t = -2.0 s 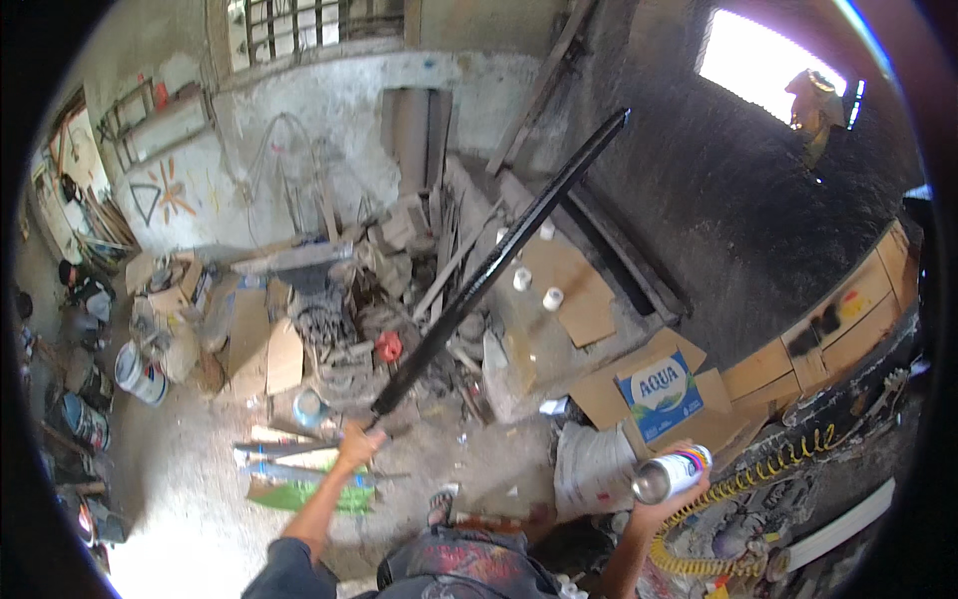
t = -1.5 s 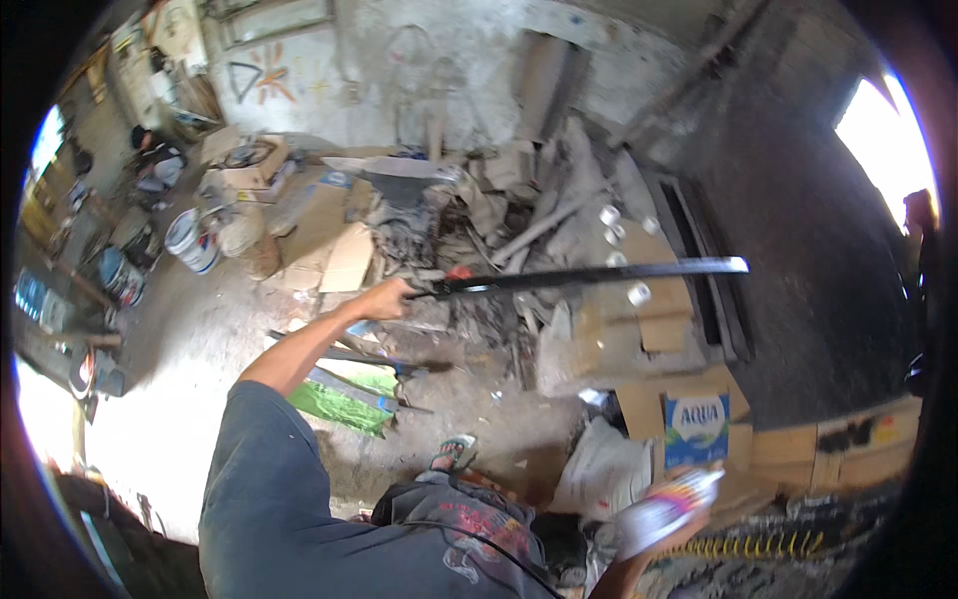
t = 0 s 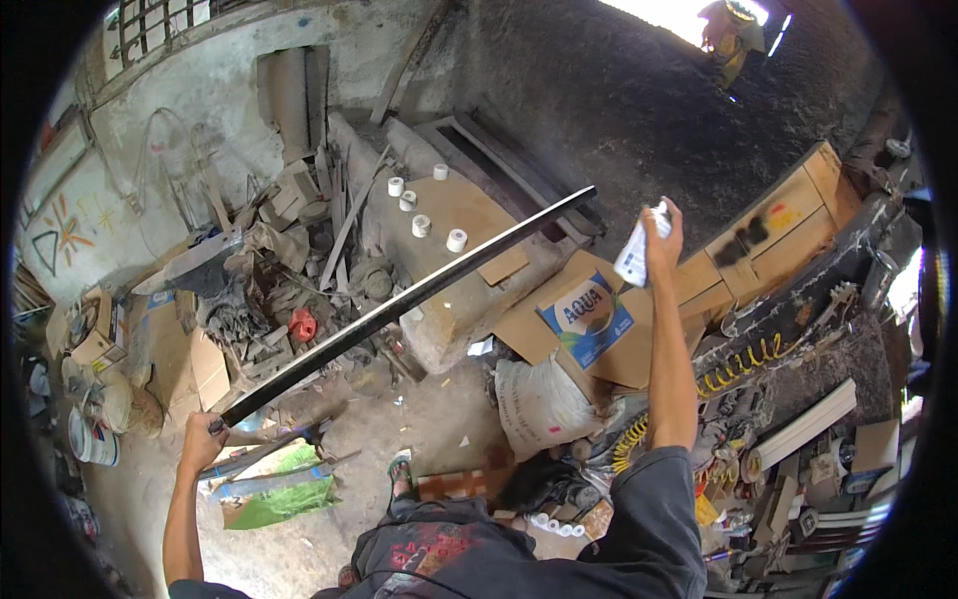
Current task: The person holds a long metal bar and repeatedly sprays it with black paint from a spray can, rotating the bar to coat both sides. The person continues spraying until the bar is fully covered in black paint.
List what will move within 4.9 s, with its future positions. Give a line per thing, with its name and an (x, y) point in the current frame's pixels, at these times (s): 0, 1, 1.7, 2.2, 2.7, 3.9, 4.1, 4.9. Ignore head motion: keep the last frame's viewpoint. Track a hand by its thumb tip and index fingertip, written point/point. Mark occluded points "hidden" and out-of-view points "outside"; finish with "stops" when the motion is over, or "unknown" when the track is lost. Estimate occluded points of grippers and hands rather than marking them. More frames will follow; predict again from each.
long curved flat bar: (412, 298) (428, 165) (380, 170) (426, 210) (426, 218) (431, 184) (438, 174) (414, 175)
spray paint can: (642, 249) (634, 394) (553, 443) (584, 436) (609, 426) (439, 358) (392, 420) (624, 182)
left hand: (225, 435)/(220, 434) (310, 363)/(308, 361) (258, 317)/(255, 315) (287, 343)/(288, 340) (295, 346)/(296, 345) (296, 351)/(299, 341) (296, 353)/(301, 342) (240, 411)/(241, 404)
right hand: (646, 212)/(661, 200) (717, 369)/(696, 311) (616, 396)/(618, 329) (648, 406)/(625, 346) (669, 416)/(639, 361) (422, 376)/(423, 326) (377, 441)/(373, 386) (629, 137)/(652, 112)

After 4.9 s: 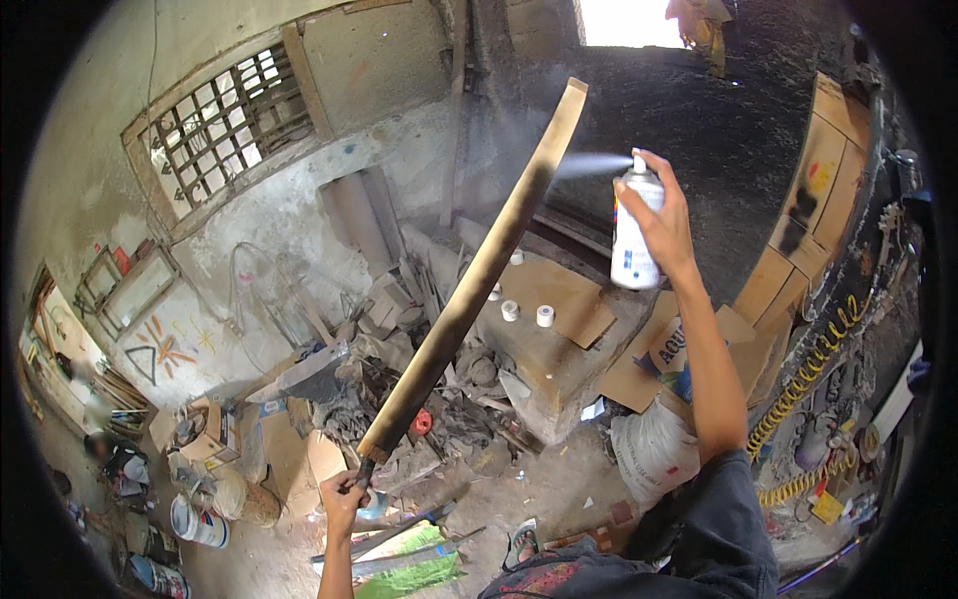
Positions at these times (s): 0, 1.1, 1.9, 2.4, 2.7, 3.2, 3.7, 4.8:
long curved flat bar: (484, 270) (490, 244) (463, 224) (451, 237) (452, 247) (460, 245) (458, 244) (475, 264)
spray paint can: (636, 225) (642, 413) (514, 457) (575, 267) (610, 153) (660, 219) (621, 437) (560, 335)
left hand: (363, 482)/(364, 478) (428, 423)/(423, 423) (406, 411)/(402, 412) (375, 461)/(370, 462) (367, 486)/(360, 489) (412, 485)/(405, 489) (428, 436)/(424, 437) (422, 430)/(415, 434)
right hand: (623, 187)/(638, 154) (728, 315)/(696, 276) (497, 489)/(486, 434) (559, 237)/(580, 189) (599, 121)/(617, 89) (729, 133)/(706, 115) (700, 332)/(672, 310) (534, 331)/(553, 282)

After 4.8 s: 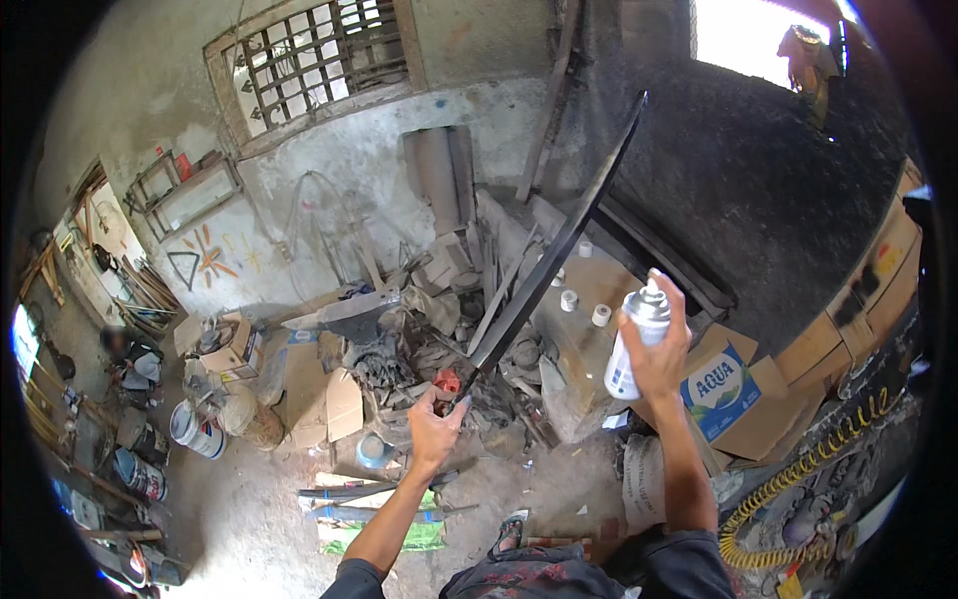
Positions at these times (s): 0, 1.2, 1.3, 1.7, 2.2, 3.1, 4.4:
long curved flat bar: (561, 247) (545, 255) (549, 257) (546, 252) (560, 194) (592, 127) (544, 165)
spray paint can: (638, 341) (738, 132) (756, 105) (720, 185) (641, 333) (671, 486) (651, 484)
left hand: (465, 399)/(456, 401) (407, 463)/(396, 463) (403, 469)/(392, 469) (411, 454)/(399, 453) (467, 378)/(442, 390) (603, 322)/(607, 329) (585, 307)/(585, 314)
right hand: (614, 330)/(645, 287) (721, 82)/(742, 65) (738, 59)/(767, 49) (698, 143)/(719, 107) (619, 310)/(641, 253) (657, 485)/(720, 430) (630, 497)/(710, 454)

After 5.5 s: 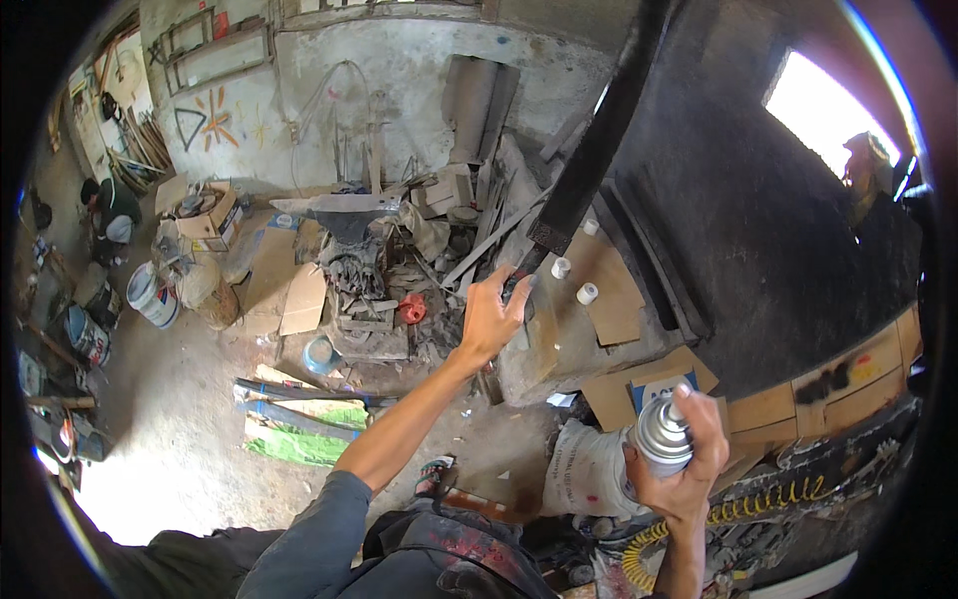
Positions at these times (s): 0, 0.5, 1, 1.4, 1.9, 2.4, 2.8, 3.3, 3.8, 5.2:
long curved flat bar: (609, 123) (588, 101) (596, 96) (598, 96) (579, 140) (603, 147) (611, 156) (636, 162) (629, 160) (668, 106)
spray paint can: (659, 439) (666, 418) (663, 394) (618, 455) (599, 491) (678, 524) (630, 514) (649, 548) (655, 540) (698, 475)
left hand: (529, 278)/(520, 274) (502, 258)/(495, 257) (502, 256)/(497, 254) (510, 258)/(508, 271) (531, 276)/(533, 292) (585, 322)/(564, 328) (572, 324)/(543, 322) (583, 326)/(550, 322) (576, 324)/(544, 319) (603, 267)/(588, 290)
right hand: (646, 448)/(705, 386) (611, 450)/(700, 355) (648, 403)/(732, 305) (623, 444)/(692, 398) (574, 514)/(687, 458) (716, 485)/(756, 447) (574, 533)/(691, 478) (600, 563)/(710, 515) (613, 558)/(710, 508) (676, 491)/(747, 446)

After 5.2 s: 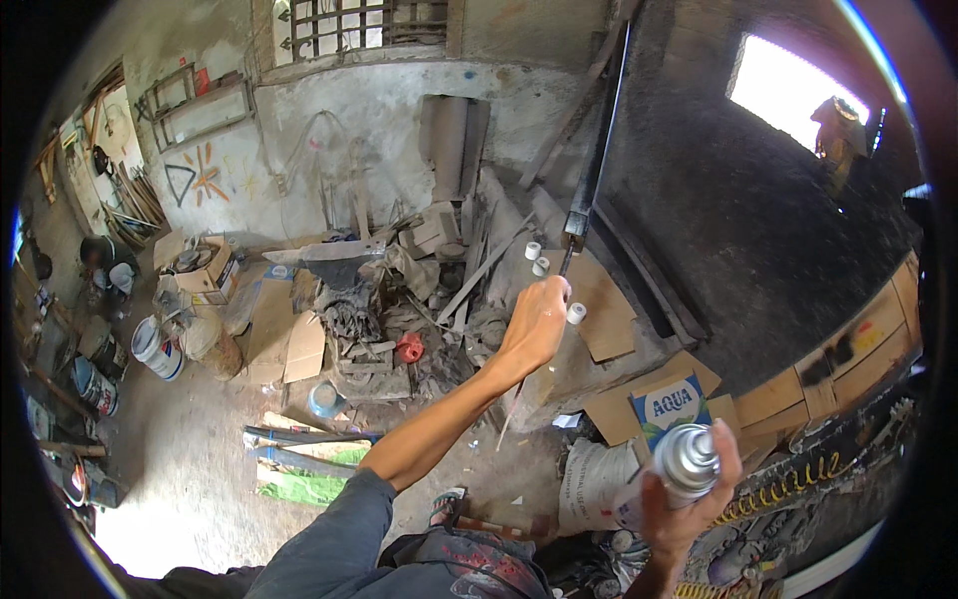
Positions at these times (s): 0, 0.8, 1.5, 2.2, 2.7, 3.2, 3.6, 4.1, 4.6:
long curved flat bar: (602, 120) (611, 105) (597, 94) (595, 89) (616, 88) (602, 74) (584, 63) (621, 105) (634, 112)
spray paint can: (674, 472) (758, 489) (604, 525) (750, 473) (668, 367) (664, 383) (811, 453) (712, 408) (704, 350)
left hand: (560, 284)/(550, 308) (557, 291)/(549, 287) (528, 279)/(514, 267) (533, 262)/(521, 246) (566, 221)/(547, 218) (555, 188)/(551, 201) (552, 197)/(561, 220) (589, 206)/(599, 223) (600, 209)/(609, 227)
right hand: (653, 490)/(723, 437) (795, 486)/(852, 436) (554, 537)/(636, 505) (702, 459)/(766, 418) (622, 377)/(695, 318) (625, 363)/(702, 315) (796, 453)/(844, 400) (664, 421)/(754, 380) (663, 364)/(734, 309)

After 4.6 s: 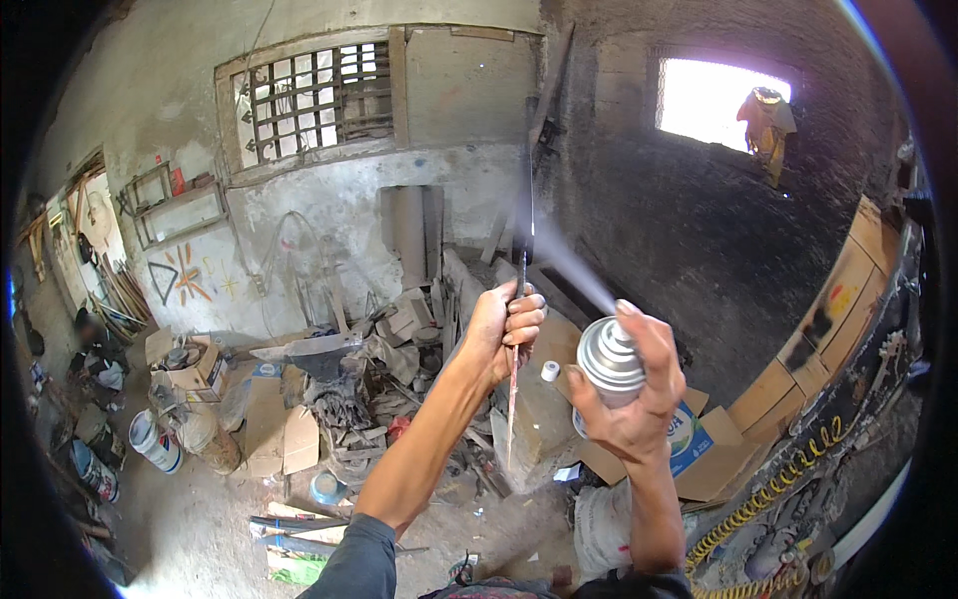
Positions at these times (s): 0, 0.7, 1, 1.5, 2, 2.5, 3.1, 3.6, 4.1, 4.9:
long curved flat bar: (527, 187) (489, 243) (486, 269) (490, 291) (484, 310) (478, 312) (500, 288) (496, 277) (437, 194) (440, 293)
spray paint can: (611, 367) (730, 451) (712, 446) (704, 109) (691, 93) (697, 116) (779, 235) (715, 263) (637, 336) hidden
left hand: (516, 275)/(521, 288) (446, 429)/(433, 429) (415, 456)/(409, 453) (399, 484)/(390, 494) (389, 501)/(381, 506) (394, 512)/(386, 518) (401, 504)/(392, 510) (423, 507)/(415, 507) (388, 467)/(382, 459) (429, 533)/(433, 540)
right hand: (580, 387)/(626, 326) (770, 440)/(768, 404) (738, 423)/(752, 385) (678, 60)/(686, 36) (664, 43)/(668, 31) (672, 64)/(684, 45) (870, 147)/(844, 123) (785, 192)/(752, 169) (688, 304)/(655, 244) (574, 373)/(562, 328)

